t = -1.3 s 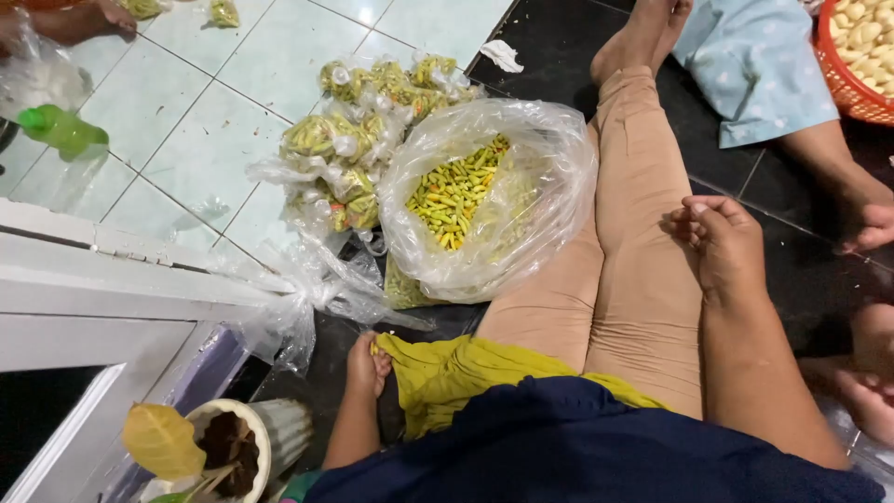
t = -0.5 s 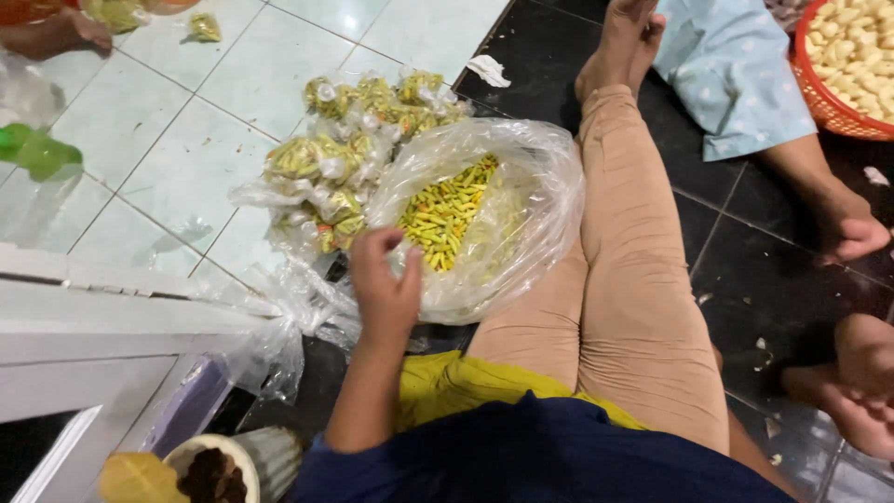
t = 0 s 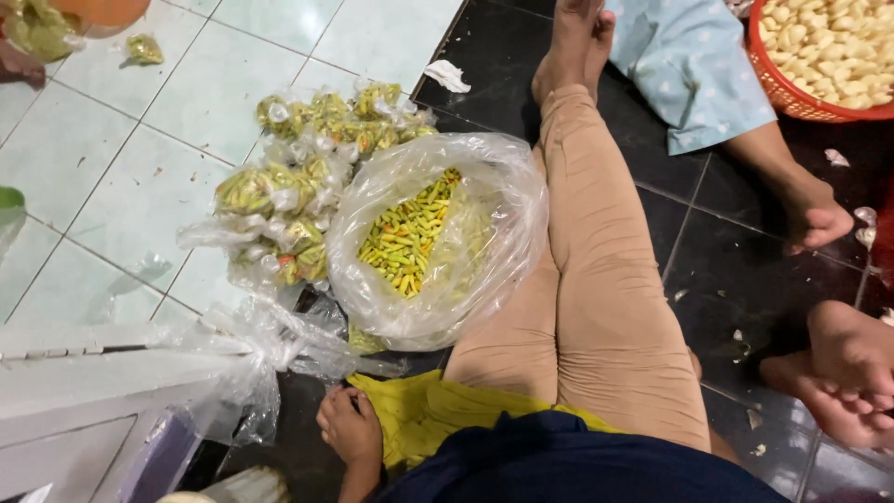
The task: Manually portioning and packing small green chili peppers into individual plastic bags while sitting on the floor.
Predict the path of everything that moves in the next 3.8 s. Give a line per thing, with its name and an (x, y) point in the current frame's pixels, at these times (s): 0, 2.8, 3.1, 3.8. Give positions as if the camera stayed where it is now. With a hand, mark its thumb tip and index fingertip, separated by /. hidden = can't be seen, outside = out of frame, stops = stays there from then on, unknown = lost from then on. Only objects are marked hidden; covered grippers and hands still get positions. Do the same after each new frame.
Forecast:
large clear bag of green chilies: (437, 239) (437, 239) (437, 239) (431, 259)
right hand: outside/(595, 0) (558, 31)/outside (558, 35)/outside (469, 305)/(477, 295)

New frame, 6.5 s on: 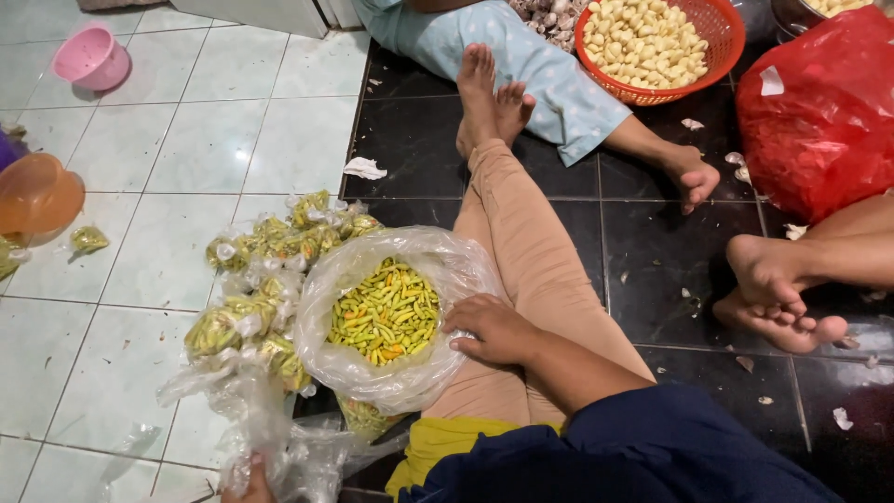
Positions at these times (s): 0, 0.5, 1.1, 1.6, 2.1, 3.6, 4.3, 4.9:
large clear bag of green chilies: (395, 317) (395, 319) (413, 312) stops
bunch of empty clear plastic bags: hidden (270, 436) (391, 374) (413, 352) (428, 346) (340, 434) stops
small clear plastic bag: hidden hidden hidden hidden (479, 272) (580, 240) (437, 353) (457, 354)
right hand: (452, 346)/(448, 333) (456, 346)/(452, 332) (458, 361)/(443, 359) (474, 344)/(468, 338) (499, 326)/(494, 316) (582, 241)/(585, 236) (482, 375)/(473, 353) (484, 368)/(482, 360)

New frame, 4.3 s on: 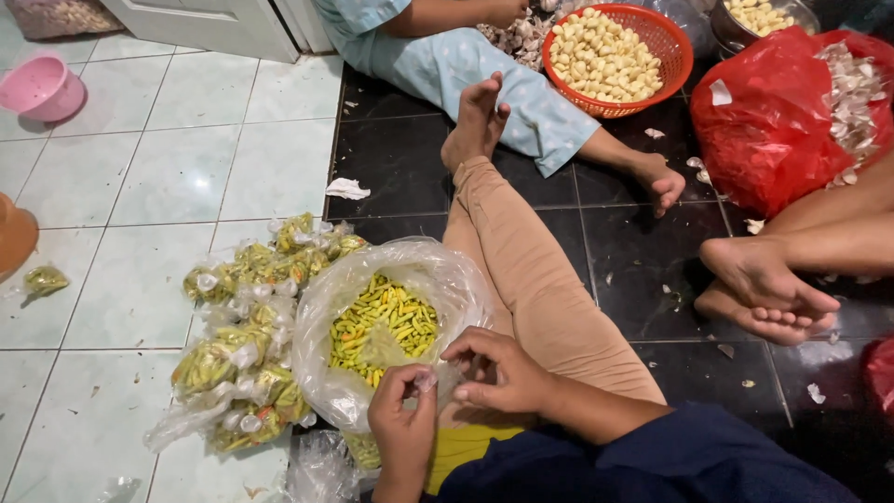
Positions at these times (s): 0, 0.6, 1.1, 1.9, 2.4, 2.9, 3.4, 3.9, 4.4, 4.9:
small clear plastic bag: (412, 370) (432, 369) (476, 316) (482, 369) (469, 351) (454, 356) (420, 378) (415, 367) (399, 367) (413, 367)
left hand: (432, 387)/(431, 374) (433, 409)/(426, 400) (469, 432)/(477, 419) (438, 355)/(429, 331) (446, 350)/(427, 328) (461, 379)/(453, 373) (428, 388)/(416, 374) (420, 383)/(412, 380) (404, 380)/(396, 369) (461, 421)/(419, 383)
right hand: (459, 388)/(449, 366) (460, 381)/(457, 373) (480, 321)/(473, 312) (476, 350)/(471, 361) (471, 328)/(467, 334) (463, 354)/(458, 349) (447, 374)/(464, 384) (448, 370)/(464, 376) (455, 403)/(444, 399) (453, 389)/(468, 383)

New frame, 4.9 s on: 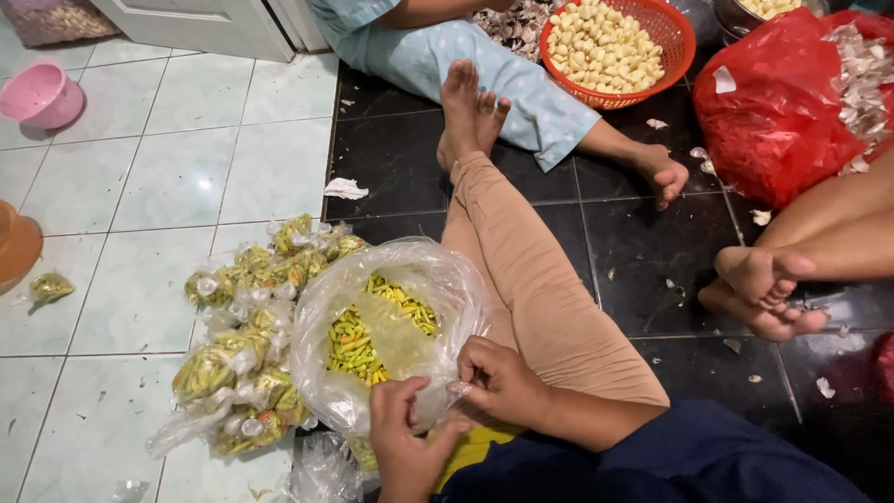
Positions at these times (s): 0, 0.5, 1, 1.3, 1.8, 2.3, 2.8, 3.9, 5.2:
small clear plastic bag: (416, 366) (417, 368) (422, 363) (416, 350) (429, 357) (439, 368) (465, 413) (429, 363) (428, 365)
left hand: (466, 420)/(423, 382) (443, 403)/(440, 398) (425, 398)/(434, 395) (389, 378)/(400, 375) (428, 388)/(417, 382) (431, 389)/(439, 391) (427, 388)/(432, 410) (430, 385)/(397, 361) (433, 398)/(405, 358)
right hand: (457, 387)/(472, 382) (466, 392)/(466, 384) (460, 381)/(457, 378) (463, 344)/(461, 344) (463, 379)/(475, 374) (473, 371)/(466, 368) (496, 394)/(484, 397) (463, 377)/(470, 374) (454, 363)/(458, 358)

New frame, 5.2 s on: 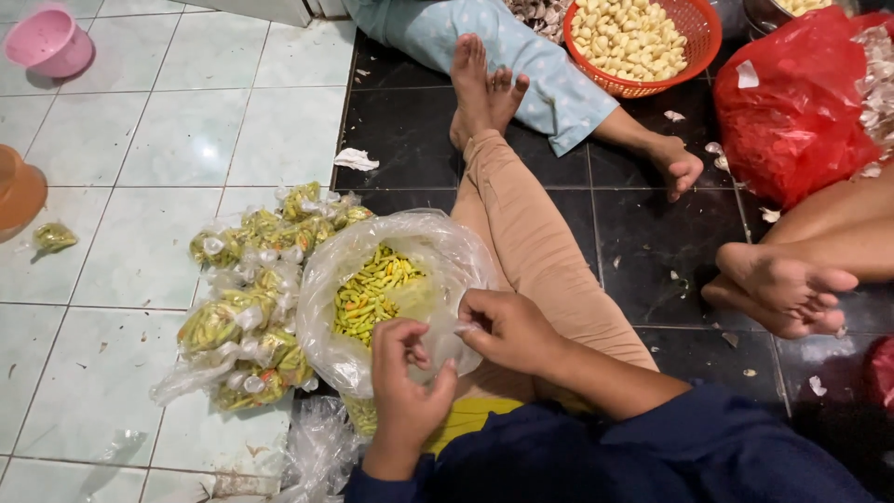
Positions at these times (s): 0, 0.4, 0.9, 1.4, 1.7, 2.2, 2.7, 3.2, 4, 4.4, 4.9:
small clear plastic bag: (441, 333) (417, 347) (357, 330) (353, 328) (369, 326) (374, 315) (325, 340) (357, 327) (377, 315) (370, 312) (326, 322)
handful of green chilies: hidden hidden hidden (407, 299) (372, 289) (369, 298) hidden hidden hidden hidden hidden
handful of green chilies: hidden hidden hidden hidden hidden hidden hidden (411, 269) (373, 279) (365, 298) hidden
left hand: (445, 365)/(420, 324) (446, 378)/(399, 289) (393, 321)/(348, 304) (385, 325)/(348, 309) (399, 327)/(366, 306) (402, 321)/(370, 303) (370, 329)/(318, 315) (390, 329)/(348, 306) (409, 319)/(373, 299) (399, 320)/(360, 297) (364, 322)/(315, 308)
right hand: (467, 333)/(472, 328) (423, 331)/(426, 320) (398, 323)/(386, 294) (418, 310)/(402, 303) (381, 300)/(363, 296) (385, 273)/(367, 282) (420, 353)/(405, 332) (405, 283)/(400, 261) (359, 297)/(339, 270) (356, 270)/(346, 264) (422, 346)/(408, 331)

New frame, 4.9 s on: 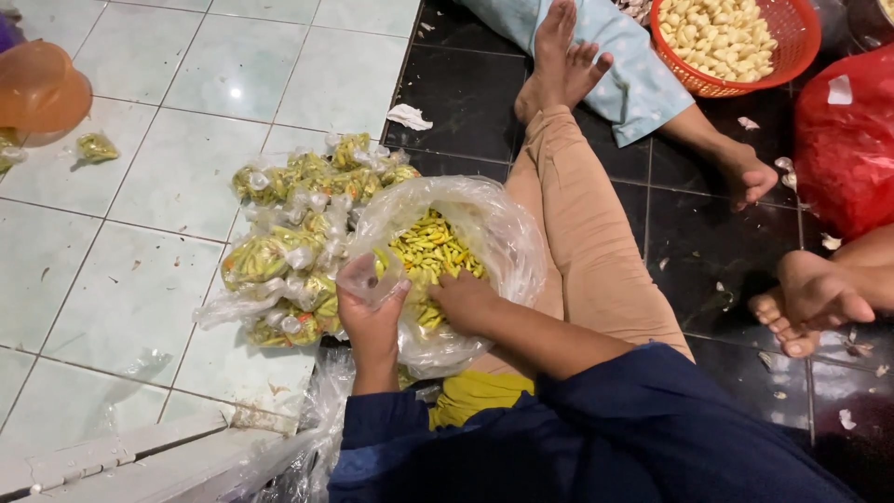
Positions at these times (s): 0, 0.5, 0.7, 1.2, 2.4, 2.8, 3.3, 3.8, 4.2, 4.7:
small clear plastic bag: (372, 278) (405, 277) (415, 285) (415, 282) (574, 356) (602, 353) (487, 328) (486, 344) (501, 309) (509, 295)
handful of green and orange chilies: hidden (449, 230) (420, 258) hidden hidden hidden hidden hidden hidden hidden
left hand: (409, 284)/(362, 262) (436, 290)/(395, 258) (446, 291)/(411, 257) (447, 290)/(410, 262) (563, 415)/(577, 377) (561, 369)/(564, 373) (473, 331)/(479, 320) (461, 295)/(466, 305) (474, 300)/(487, 295) (504, 311)/(502, 311)
right hand: (453, 317)/(440, 300) (443, 251)/(436, 231) (429, 268)/(415, 259) (417, 253)/(399, 257) (589, 262)/(575, 268) (747, 246)/(710, 253) (558, 347)/(568, 352) (504, 341)/(501, 363) (498, 347)/(499, 331) (511, 314)/(518, 312)

